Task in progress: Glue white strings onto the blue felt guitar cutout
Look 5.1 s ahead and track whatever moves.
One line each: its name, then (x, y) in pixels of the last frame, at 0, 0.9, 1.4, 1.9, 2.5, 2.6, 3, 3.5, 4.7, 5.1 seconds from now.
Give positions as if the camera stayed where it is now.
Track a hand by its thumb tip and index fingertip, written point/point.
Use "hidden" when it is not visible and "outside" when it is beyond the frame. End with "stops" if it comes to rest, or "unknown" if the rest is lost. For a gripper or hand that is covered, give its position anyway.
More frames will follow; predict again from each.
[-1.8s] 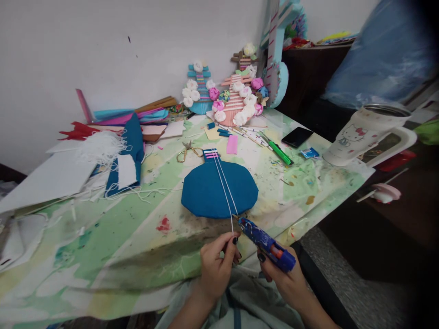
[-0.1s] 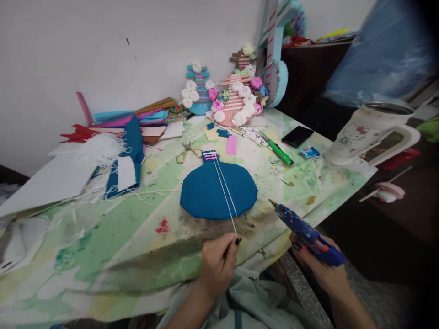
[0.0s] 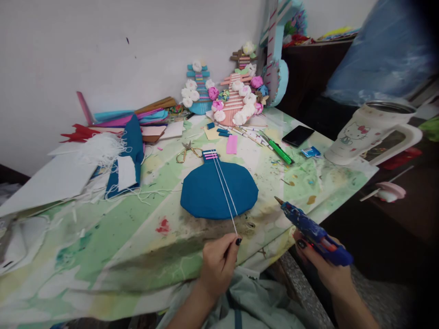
blue felt guitar cutout: (219, 189) (219, 189) (219, 189) (219, 189) (219, 189) (219, 189) (219, 189) (219, 189) (208, 185) (206, 163)
blue hot glue gun: (316, 234) (323, 208) (320, 191) (313, 185) (325, 196) (324, 198) (341, 201) (314, 169) (311, 176) (311, 176)
white string: (228, 200) (226, 194) (226, 192) (226, 193) (226, 194) (226, 195) (225, 195) (225, 194) (223, 189) (225, 183)
left hand: (236, 242)/(243, 243) (233, 226)/(238, 232) (235, 224)/(237, 232) (235, 225)/(237, 233) (237, 225)/(237, 232) (236, 225)/(236, 232) (237, 225)/(237, 231) (235, 225)/(236, 231) (222, 215)/(227, 224) (211, 182)/(209, 195)
right hand: (296, 243)/(297, 244) (312, 222)/(313, 214) (312, 198)/(327, 191) (300, 198)/(306, 183) (293, 211)/(303, 196) (312, 211)/(326, 198) (328, 209)/(332, 207) (313, 181)/(320, 171) (249, 206)/(238, 192) (215, 197)/(209, 197)

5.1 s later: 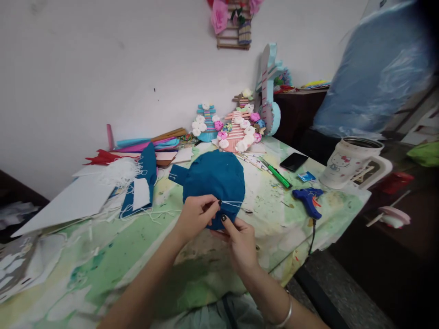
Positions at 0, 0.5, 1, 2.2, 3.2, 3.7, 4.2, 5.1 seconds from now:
blue felt guitar cutout: (214, 186) (212, 194) stops
blue hot glue gun: (308, 199) (308, 199) (308, 199) (308, 198) (248, 202) stops
white string: (231, 204) (222, 205) stops
left hand: (219, 202)/(217, 214) (215, 196)/(211, 202) (215, 196)/(211, 199) stops
right hand: (223, 216)/(217, 217) (207, 217)/(208, 217) (304, 221)/(307, 215) (308, 205)/(297, 206) (245, 208)/(254, 218) (244, 206)/(253, 215) (244, 205)/(251, 215) (246, 207)/(254, 217)

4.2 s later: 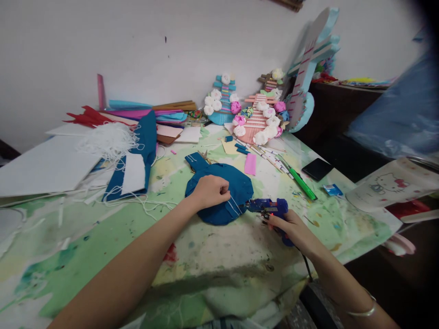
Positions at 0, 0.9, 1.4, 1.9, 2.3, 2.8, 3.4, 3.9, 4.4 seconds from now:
blue hot glue gun: (270, 208) (273, 212) (272, 212) (272, 210) (273, 209) (272, 208) (270, 210) (271, 206) (261, 198)
right hand: (266, 216)/(272, 229) (269, 220)/(276, 233) (268, 220)/(276, 233) (268, 218)/(274, 231) (268, 217)/(274, 230) (268, 216)/(273, 229) (267, 219)/(276, 229) (267, 214)/(271, 227) (256, 205)/(261, 220)

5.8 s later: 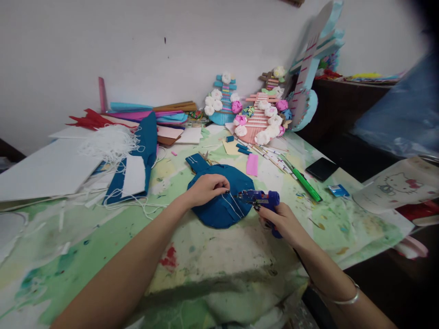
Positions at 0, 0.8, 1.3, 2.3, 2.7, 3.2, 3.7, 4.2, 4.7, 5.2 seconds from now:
blue hot glue gun: (263, 199) (264, 201) (262, 200) (259, 195) (266, 199) (262, 198) (261, 198) (261, 198) (272, 203) (327, 224)
left hand: (228, 189)/(227, 191) (225, 191)/(225, 191) (226, 191)/(225, 191) (225, 190)/(224, 190) (225, 190)/(224, 190) (225, 190)/(225, 190) (226, 189)/(224, 190) (227, 188)/(221, 183) stops
right hand: (257, 207)/(264, 222) (259, 209)/(264, 223) (257, 208)/(262, 222) (255, 203)/(264, 219) (261, 207)/(270, 223) (257, 206)/(266, 222) (256, 205)/(265, 222) (256, 206)/(264, 220) (266, 212)/(271, 226) (313, 234)/(308, 232)

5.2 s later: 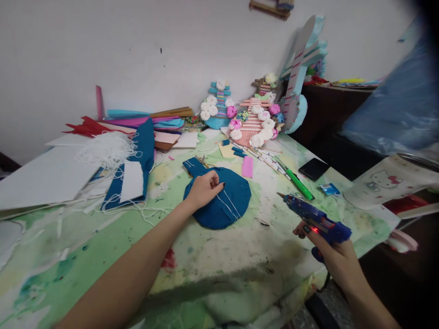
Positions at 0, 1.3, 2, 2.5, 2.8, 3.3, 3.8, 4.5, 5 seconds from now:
blue hot glue gun: (317, 220) hidden (355, 253) (359, 255) (356, 255) (352, 250) (353, 250) (360, 245) (326, 217)
white string: (228, 207) (235, 215) (236, 216) (229, 204) stops
left hand: (222, 184)/(216, 186) (231, 211)/(238, 210) (228, 215)/(237, 217) (233, 238)/(246, 217) (235, 241)/(244, 219) (235, 242)/(244, 219) (237, 244)/(243, 219) (212, 188)/(212, 188) (196, 181)/(190, 185)

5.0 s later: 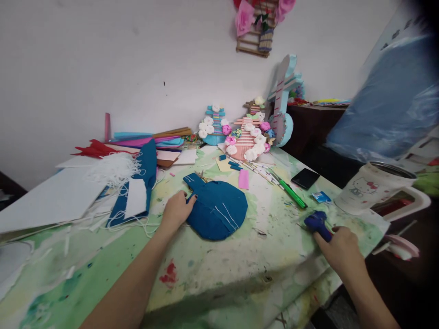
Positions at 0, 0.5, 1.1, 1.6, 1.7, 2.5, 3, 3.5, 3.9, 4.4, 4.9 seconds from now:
blue felt guitar cutout: (215, 207) (215, 205) (221, 186) (212, 194) (209, 193) (208, 198) (198, 186) (198, 188) (206, 195) (211, 205) (213, 209)
left hand: (195, 195)/(190, 199) (199, 194)/(196, 193) (191, 183)/(193, 181) (190, 187)/(190, 174) (187, 185)/(187, 173) (188, 187)/(189, 177) (174, 180)/(172, 169) (174, 182)/(171, 168) (182, 187)/(182, 171) (188, 193)/(192, 175) (191, 196)/(195, 178)
right hand: (315, 229)/(333, 229) (324, 233)/(327, 224) (241, 209)/(236, 195) (221, 228)/(203, 221) (218, 235)/(204, 221) (257, 200)/(255, 167) (270, 193)/(288, 152) (247, 174)/(251, 164) (239, 181)/(243, 171) (242, 184)/(245, 171) (248, 188)/(246, 172)

